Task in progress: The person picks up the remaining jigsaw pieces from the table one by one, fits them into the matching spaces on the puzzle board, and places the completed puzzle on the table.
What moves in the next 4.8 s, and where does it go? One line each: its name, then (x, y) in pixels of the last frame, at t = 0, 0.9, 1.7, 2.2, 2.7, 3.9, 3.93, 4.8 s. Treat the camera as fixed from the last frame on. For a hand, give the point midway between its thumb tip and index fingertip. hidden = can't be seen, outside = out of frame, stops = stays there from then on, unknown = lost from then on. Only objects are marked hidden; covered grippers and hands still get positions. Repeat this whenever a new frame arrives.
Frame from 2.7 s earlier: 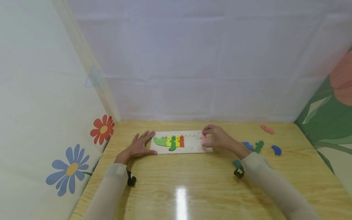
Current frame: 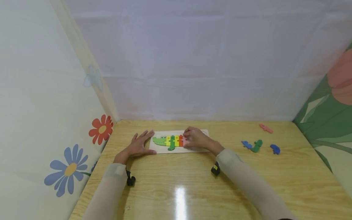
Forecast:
right hand: (177, 141) (177, 142) (177, 141) (183, 140) (190, 139) (212, 135) (212, 135) (229, 131)

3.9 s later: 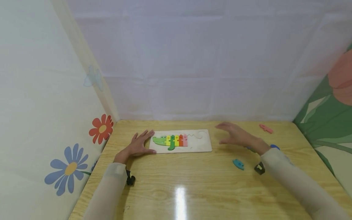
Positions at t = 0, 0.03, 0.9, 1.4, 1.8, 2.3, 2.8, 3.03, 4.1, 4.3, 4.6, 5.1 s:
right hand: (212, 135) (212, 135) (229, 131) (239, 129) (247, 129) (253, 129) (255, 130) (256, 130) stops

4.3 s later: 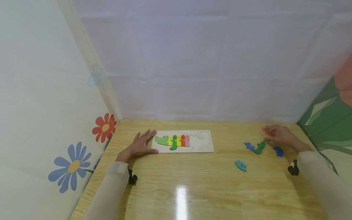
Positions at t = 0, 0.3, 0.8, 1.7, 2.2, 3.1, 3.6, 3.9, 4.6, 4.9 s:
darker pink puzzle piece: (268, 131) (268, 132) (267, 132) (266, 133) (266, 133) (266, 132) (263, 131) (261, 131) (254, 132) (250, 132)
right hand: (259, 133) (258, 134) (258, 134) (258, 133) (258, 134) (258, 133) (256, 131) (254, 130) (247, 131) (243, 132)

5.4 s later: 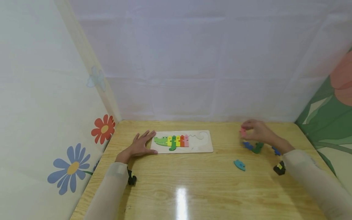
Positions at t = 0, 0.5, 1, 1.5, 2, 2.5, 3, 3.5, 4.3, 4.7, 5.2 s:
darker pink puzzle piece: (243, 132) (237, 133) (231, 134) (225, 135) (218, 136) (212, 138) (206, 140) (201, 141) (196, 141) (193, 142) (191, 141)
right hand: (236, 133) (230, 133) (224, 134) (218, 135) (211, 136) (204, 139) (198, 141) (193, 142) (188, 143) (185, 143) (183, 142)

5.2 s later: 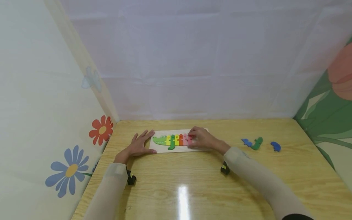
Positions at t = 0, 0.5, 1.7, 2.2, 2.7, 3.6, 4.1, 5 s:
right hand: (182, 141) (181, 141) (181, 141) (181, 141) (183, 139) (193, 137) (201, 137) (218, 136)

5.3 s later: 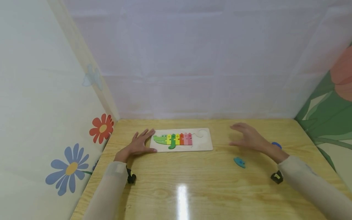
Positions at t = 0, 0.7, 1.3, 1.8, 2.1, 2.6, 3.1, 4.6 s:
right hand: (225, 136) (237, 136) (245, 139) (250, 142) stops

